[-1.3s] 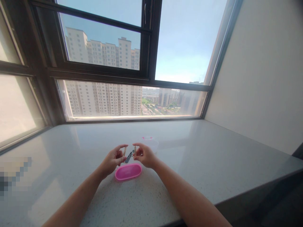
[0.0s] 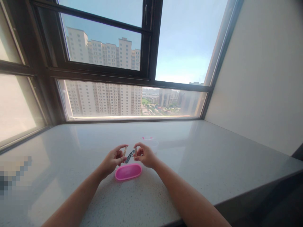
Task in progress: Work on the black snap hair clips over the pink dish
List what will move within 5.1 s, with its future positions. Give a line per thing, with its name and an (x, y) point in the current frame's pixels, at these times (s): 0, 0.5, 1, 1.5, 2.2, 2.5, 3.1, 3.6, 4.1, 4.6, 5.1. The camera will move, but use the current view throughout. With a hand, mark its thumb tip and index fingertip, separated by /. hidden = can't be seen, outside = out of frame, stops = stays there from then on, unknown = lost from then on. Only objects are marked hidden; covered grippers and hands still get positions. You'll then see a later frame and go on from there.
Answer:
left hand: (128, 157)/(129, 145) (128, 157)/(128, 146) (128, 158)/(127, 147) (128, 156)/(127, 144) (127, 157)/(128, 147) (127, 156)/(128, 145) (129, 162)/(130, 147) (130, 165)/(132, 150) (130, 166)/(131, 150) (130, 165)/(131, 149) (129, 161)/(130, 148)

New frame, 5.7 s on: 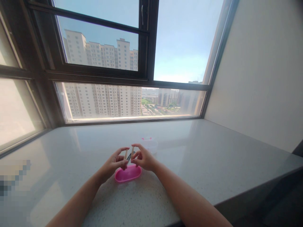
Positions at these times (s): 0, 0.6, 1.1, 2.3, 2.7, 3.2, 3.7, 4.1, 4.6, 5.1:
left hand: (128, 160)/(130, 149) (128, 160)/(128, 147) (128, 159)/(128, 147) (129, 161)/(131, 157) (129, 159)/(130, 157) (127, 157)/(129, 156) (127, 155)/(128, 157) stops
right hand: (131, 164)/(132, 147) (132, 160)/(133, 146) (134, 158)/(134, 146) (132, 159)/(133, 156) (133, 156)/(133, 156) (133, 156)/(132, 157) (134, 154)/(133, 157) (134, 155)/(132, 154) (132, 156)/(132, 156) (131, 158)/(132, 157)

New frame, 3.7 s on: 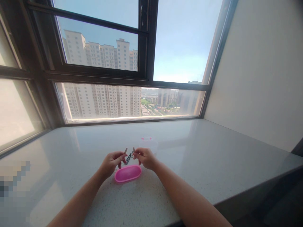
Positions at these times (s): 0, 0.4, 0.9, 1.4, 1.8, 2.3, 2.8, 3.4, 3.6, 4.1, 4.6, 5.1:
beige hair clip: (125, 152) (125, 152) (124, 153) (125, 152) (129, 156) (129, 156) (128, 155) (146, 144) hidden hidden hidden hidden
beige hair clip: (134, 151) (133, 151) (133, 152) (131, 153) (130, 154) (131, 155) (129, 155) (147, 144) hidden hidden hidden hidden
black snap hair clip: (128, 158) (128, 158) (128, 158) (128, 158) (128, 158) (128, 158) (128, 158) (128, 158) (128, 158) (129, 159) (129, 159) (123, 154)
left hand: (126, 155)/(128, 157) (127, 156)/(126, 157) (126, 156)/(124, 157) (127, 156)/(125, 157) (129, 159)/(129, 160) (130, 157)/(130, 158) (128, 155)/(129, 155) (124, 160)/(124, 161) (125, 161)/(125, 161) (126, 161)/(126, 162) (124, 162)/(124, 161) (119, 156)/(121, 154)
right hand: (134, 154)/(133, 157) (133, 155)/(132, 154) (132, 156)/(132, 156) (131, 158)/(132, 157) (128, 162)/(129, 150) (127, 160)/(128, 156) (131, 155)/(128, 154) (150, 142)/(146, 142) (149, 144)/(145, 143) (138, 158)/(138, 157) (141, 158)/(138, 155) (139, 156)/(135, 152)

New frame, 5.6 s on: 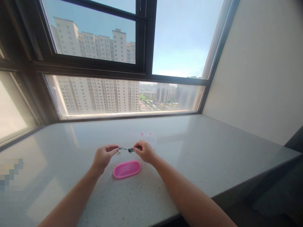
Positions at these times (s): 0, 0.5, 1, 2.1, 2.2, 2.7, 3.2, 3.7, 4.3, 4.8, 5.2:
left hand: (119, 149)/(119, 148) (121, 151)/(120, 149) (123, 151)/(121, 152) (127, 153)/(126, 156) (127, 153)/(126, 155) (128, 154)/(125, 152) (128, 156)/(125, 152) (128, 155)/(125, 152) (127, 158)/(126, 146) (127, 159)/(126, 145) (128, 161)/(127, 145)
right hand: (135, 149)/(134, 150) (133, 152)/(133, 151) (131, 156)/(130, 154) (131, 154)/(128, 142) (131, 154)/(128, 142) (131, 154)/(129, 142) (130, 156)/(128, 148) (128, 158)/(129, 154) (131, 157)/(129, 146) (132, 160)/(128, 145) (131, 162)/(127, 146)

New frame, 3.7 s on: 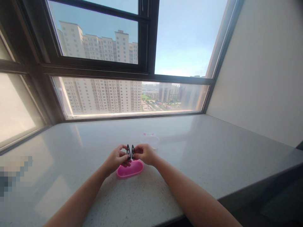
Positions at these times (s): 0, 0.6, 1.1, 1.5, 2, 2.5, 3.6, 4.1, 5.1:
left hand: (131, 155)/(128, 151) (131, 157)/(129, 146) (130, 159)/(129, 144) (131, 160)/(130, 145) (131, 159)/(130, 142) stops
right hand: (132, 157)/(132, 154) (134, 156)/(132, 146) (135, 159)/(131, 144) (135, 161)/(131, 145) (135, 160)/(131, 144) (135, 159)/(132, 143) (134, 158)/(133, 141) (134, 159)/(133, 141) (133, 160)/(132, 144)

